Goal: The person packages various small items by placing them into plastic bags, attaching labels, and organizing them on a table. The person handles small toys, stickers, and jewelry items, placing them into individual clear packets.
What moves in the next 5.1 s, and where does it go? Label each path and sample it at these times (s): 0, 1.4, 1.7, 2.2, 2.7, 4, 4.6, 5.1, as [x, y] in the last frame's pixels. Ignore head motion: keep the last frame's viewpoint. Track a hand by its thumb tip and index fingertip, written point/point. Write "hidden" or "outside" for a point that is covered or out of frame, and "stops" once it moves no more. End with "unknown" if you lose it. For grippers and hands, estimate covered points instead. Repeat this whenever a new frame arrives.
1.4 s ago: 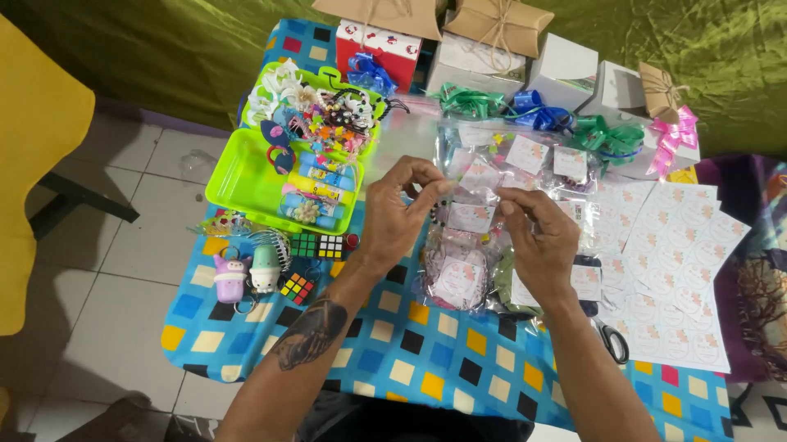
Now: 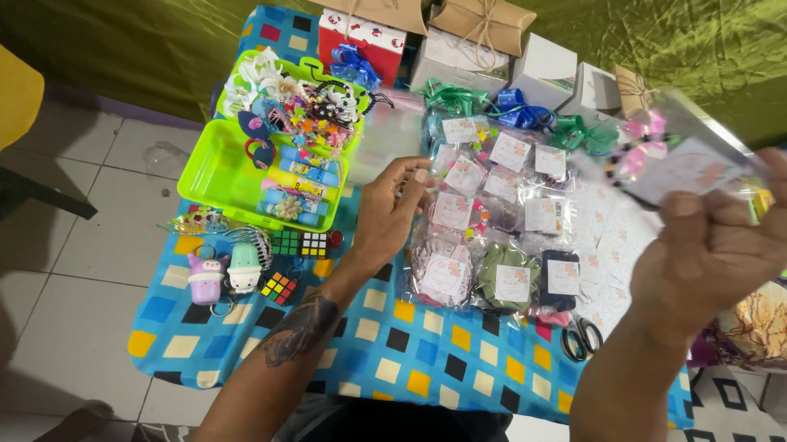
clear packet with dark bracelet and label: [682, 166] [548, 172] stops
clear plastic bag: hidden hidden [395, 143] [425, 144] [524, 178] [313, 141] [270, 126] [295, 117]
left hand: [423, 176]/[431, 163] [394, 168]/[392, 200] [394, 164]/[402, 189] [360, 116]/[431, 127] [514, 171]/[514, 165] [317, 103]/[316, 91] [269, 92]/[278, 90] [282, 111]/[287, 122]
right hand: [681, 185]/[761, 161] [400, 166]/[404, 169] [419, 155]/[419, 159] [466, 146]/[466, 157] [532, 169]/[557, 132] [357, 191]/[390, 197] [314, 121]/[331, 118] [353, 117]/[353, 119]

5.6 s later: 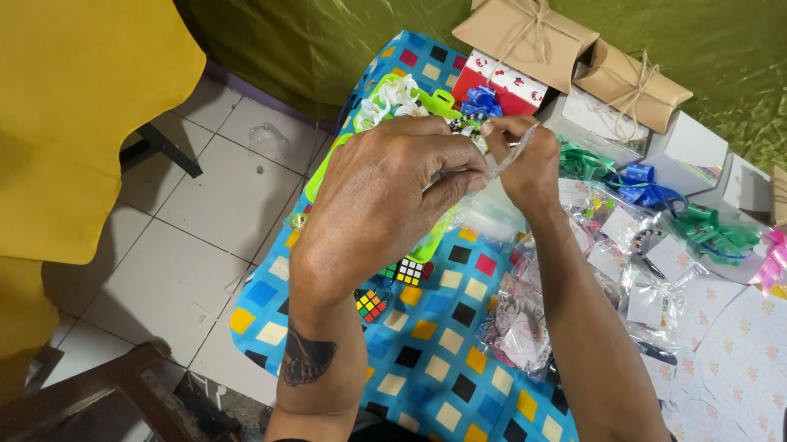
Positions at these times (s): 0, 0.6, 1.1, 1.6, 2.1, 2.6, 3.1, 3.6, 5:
clear plastic bag: [498, 172] [497, 187] [557, 237] [587, 257] [575, 276] [537, 273] [544, 283] [568, 317] [555, 292]
black and pastel beaded bracelet: [471, 124] [579, 71] [594, 213] [576, 276] [583, 296] [565, 292] [566, 308] [575, 329] [544, 285]
white floral paper label: hidden hidden hidden hidden hidden [694, 385] [693, 370] [758, 317] [591, 301]
left hand: [476, 169]/[468, 186] [488, 188]/[484, 184] [563, 232]/[565, 227] [626, 241]/[615, 241] [563, 276]/[564, 273] [550, 266]/[555, 264] [557, 281]/[562, 278] [582, 314]/[585, 313] [560, 314]/[568, 287]
right hand: [486, 126]/[484, 124] [621, 76]/[613, 69] [632, 203]/[616, 185] [626, 262]/[626, 248] [702, 270]/[703, 258] [719, 384]/[727, 371] [713, 366]/[709, 369] [779, 311]/outside [609, 300]/[609, 288]

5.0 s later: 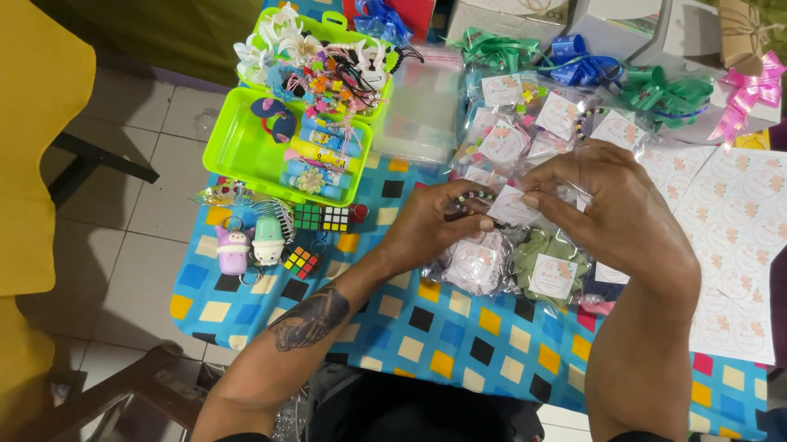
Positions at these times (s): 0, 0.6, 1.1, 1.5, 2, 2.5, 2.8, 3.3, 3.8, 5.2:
clear plastic bag: [492, 206] [491, 201] [509, 189] [491, 188] [471, 170] [460, 159] [456, 162] [485, 144] [596, 146] [596, 146]
black and pastel beaded bracelet: [471, 201] [466, 196] [480, 204] [492, 211] [457, 193] [434, 172] [424, 161] hidden hidden hidden
white floral paper label: [513, 205] [502, 210] [507, 199] [490, 195] [471, 180] [463, 164] [464, 164] [488, 144] [594, 144] [594, 144]
left hand: [491, 227]/[497, 198] [491, 218]/[494, 192] [481, 198]/[487, 187] [449, 168]/[454, 158] [432, 155]/[433, 137] [424, 149]/[419, 133] [458, 177]/[429, 117] [455, 164]/[448, 140] [432, 157]/[439, 143] [378, 126]/[429, 140]
right hand: [526, 200]/[527, 186] [531, 210]/[521, 191] [546, 191]/[546, 171] [508, 167]/[526, 132] [492, 167]/[492, 135] [486, 158]/[492, 141] [489, 154]/[491, 149] [490, 158]/[497, 161] [676, 133]/[716, 114] [441, 147]/[442, 150]

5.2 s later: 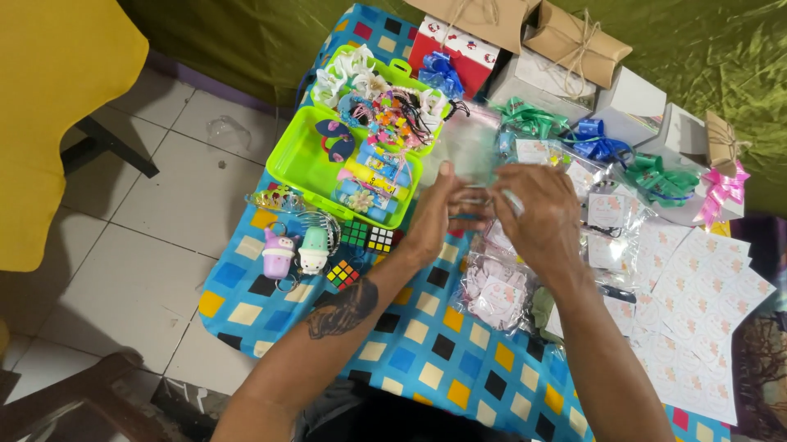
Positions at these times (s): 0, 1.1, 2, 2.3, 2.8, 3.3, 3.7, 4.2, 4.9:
clear plastic bag: [473, 196] [517, 214] [518, 236] [508, 224] [496, 226] [520, 237] [543, 258] [547, 238] [525, 223]
black and pastel beaded bracelet: hidden hidden hidden hidden [455, 103] [532, 192] [549, 253] [537, 252] [509, 223]
left hand: [447, 163]/[479, 183] [513, 228]/[504, 225] [517, 248]/[516, 226] [504, 221]/[497, 223] [502, 223]/[500, 220] [516, 236]/[513, 232] [536, 260]/[531, 254] [534, 253]/[534, 183] [507, 217]/[509, 213]
right hand: [495, 190]/[496, 193] [547, 202]/[545, 194] [533, 246]/[525, 247] [504, 162]/[504, 160] [459, 101]/[464, 94] [557, 193]/[552, 180] [567, 258]/[548, 249] [590, 245]/[585, 239] [744, 243]/[744, 236]

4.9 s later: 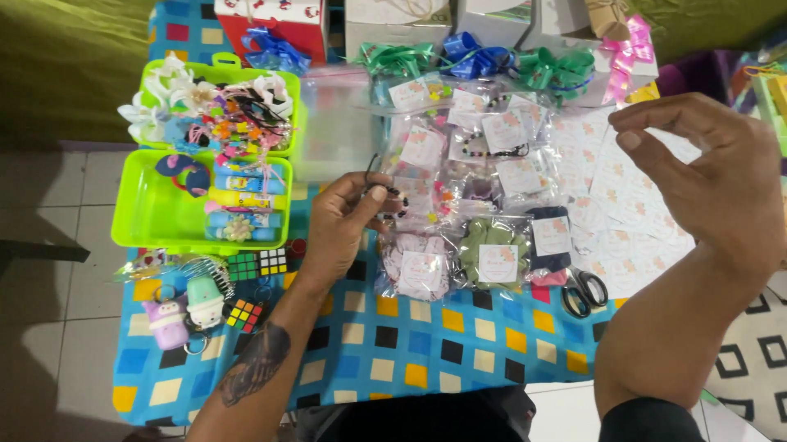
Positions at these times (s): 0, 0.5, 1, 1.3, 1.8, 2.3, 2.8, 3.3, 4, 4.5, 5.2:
clear plastic bag: [406, 190] [409, 194] [415, 193] [423, 197] [426, 205] [426, 207] [416, 207] [408, 203] [406, 192] stops
black and pastel beaded bracelet: [389, 196] [389, 206] [390, 205] [393, 207] [402, 212] [402, 215] [397, 217] [386, 208] [386, 197] stops
white floral paper label: hidden [585, 214] [604, 184] [607, 158] [517, 122] [456, 174] [415, 189] [423, 192] [416, 173] [433, 178] [426, 192]
left hand: [382, 192]/[387, 185] [384, 194]/[389, 192] [391, 200]/[391, 194] [403, 209]/[400, 200] [411, 219]/[416, 208] [412, 219]/[414, 212] [414, 222]/[411, 204] [405, 212]/[399, 193] [397, 205]/[391, 178] [393, 208]/[391, 177] [398, 209]/[390, 171]
right hand: [626, 129]/[623, 121] [587, 204]/[598, 210] [617, 177]/[614, 178] [615, 156]/[639, 138] [517, 124]/[554, 82] [479, 202]/[463, 172] [436, 203]/[419, 198] [433, 200]/[423, 181] [441, 194]/[424, 179] [443, 193]/[444, 165] [434, 189]/[437, 168]

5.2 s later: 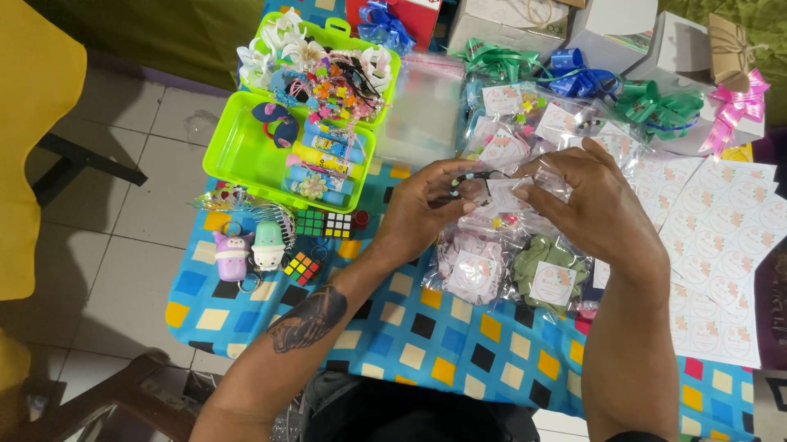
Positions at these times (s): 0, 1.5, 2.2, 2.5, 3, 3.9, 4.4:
clear plastic bag: [489, 193] [490, 206] [484, 189] [480, 190] [481, 183] [640, 184] [573, 219]
black and pastel beaded bracelet: [467, 187] hidden [478, 220] hidden hidden [624, 201] [564, 232]
white floral paper label: [508, 194] [491, 213] [484, 199] [480, 197] [481, 189] [652, 172] [575, 213]
left hand: [475, 204]/[479, 165] [480, 209]/[483, 174] [456, 172]/[448, 150] [441, 164]/[440, 148] [452, 168]/[450, 165] [443, 167]/[451, 158] [452, 178]/[457, 174]
right hand: [520, 193]/[525, 174] [516, 214]/[507, 199] [518, 172]/[516, 179] [512, 182]/[517, 157] [518, 171]/[519, 173] [674, 176]/[695, 186] [637, 189]/[637, 177]

